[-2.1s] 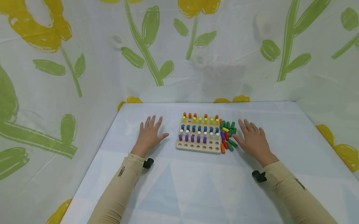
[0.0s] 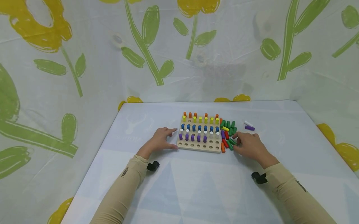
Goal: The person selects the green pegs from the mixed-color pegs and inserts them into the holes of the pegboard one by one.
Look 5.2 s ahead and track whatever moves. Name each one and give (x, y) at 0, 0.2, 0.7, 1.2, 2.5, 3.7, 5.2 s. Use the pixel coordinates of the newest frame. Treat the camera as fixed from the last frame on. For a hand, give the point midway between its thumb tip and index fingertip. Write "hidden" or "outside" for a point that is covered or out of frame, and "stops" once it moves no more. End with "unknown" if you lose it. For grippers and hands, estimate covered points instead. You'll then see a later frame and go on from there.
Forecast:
green cylindrical peg: (233, 142) (233, 142) (232, 142) (234, 142) (234, 137) (232, 136) (221, 140)
right hand: (233, 144) (233, 144) (234, 145) (236, 142) (233, 140) (231, 137) (219, 139)

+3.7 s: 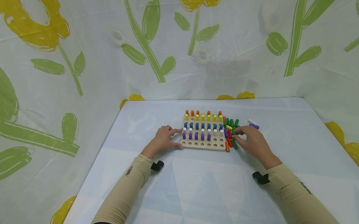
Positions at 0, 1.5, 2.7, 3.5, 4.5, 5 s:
green cylindrical peg: (235, 135) (224, 140) (213, 140) (207, 143) (202, 144) (198, 142)
right hand: (234, 136) (222, 139) (211, 141) (205, 143) (199, 141) (195, 141)

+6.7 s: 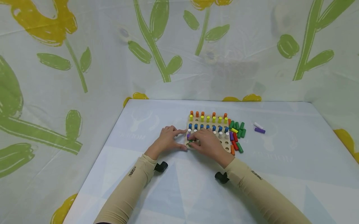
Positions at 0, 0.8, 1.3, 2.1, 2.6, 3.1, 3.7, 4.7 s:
right hand: (188, 143) (187, 143) (188, 144) (198, 146) (203, 146) (209, 146) (216, 146) (229, 147)

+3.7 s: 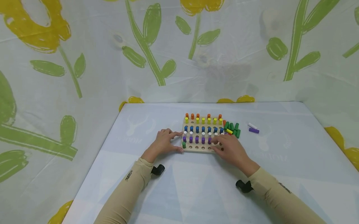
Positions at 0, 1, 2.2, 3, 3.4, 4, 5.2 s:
right hand: (211, 147) (224, 147) (233, 149) (234, 143) (235, 142) (237, 145) (233, 145)

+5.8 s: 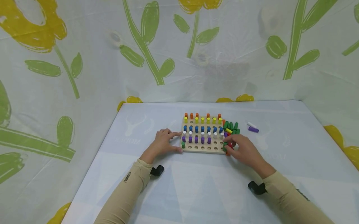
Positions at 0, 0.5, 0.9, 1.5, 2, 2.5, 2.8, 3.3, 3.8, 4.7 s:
green cylindrical peg: (225, 147) (220, 147) (216, 147) (211, 147) (204, 147) (202, 146) (200, 146) (197, 146) (193, 145) (191, 145)
right hand: (223, 145) (219, 146) (214, 146) (209, 146) (202, 147) (200, 146) (197, 146) (194, 145) (191, 145) (188, 146)

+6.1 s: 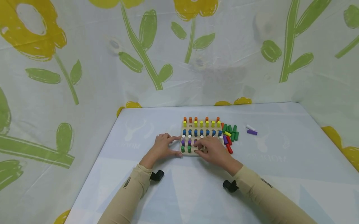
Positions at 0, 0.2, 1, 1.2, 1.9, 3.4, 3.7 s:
right hand: (194, 151) (195, 151) (203, 150) (205, 150) (211, 148) (223, 146) (226, 145)

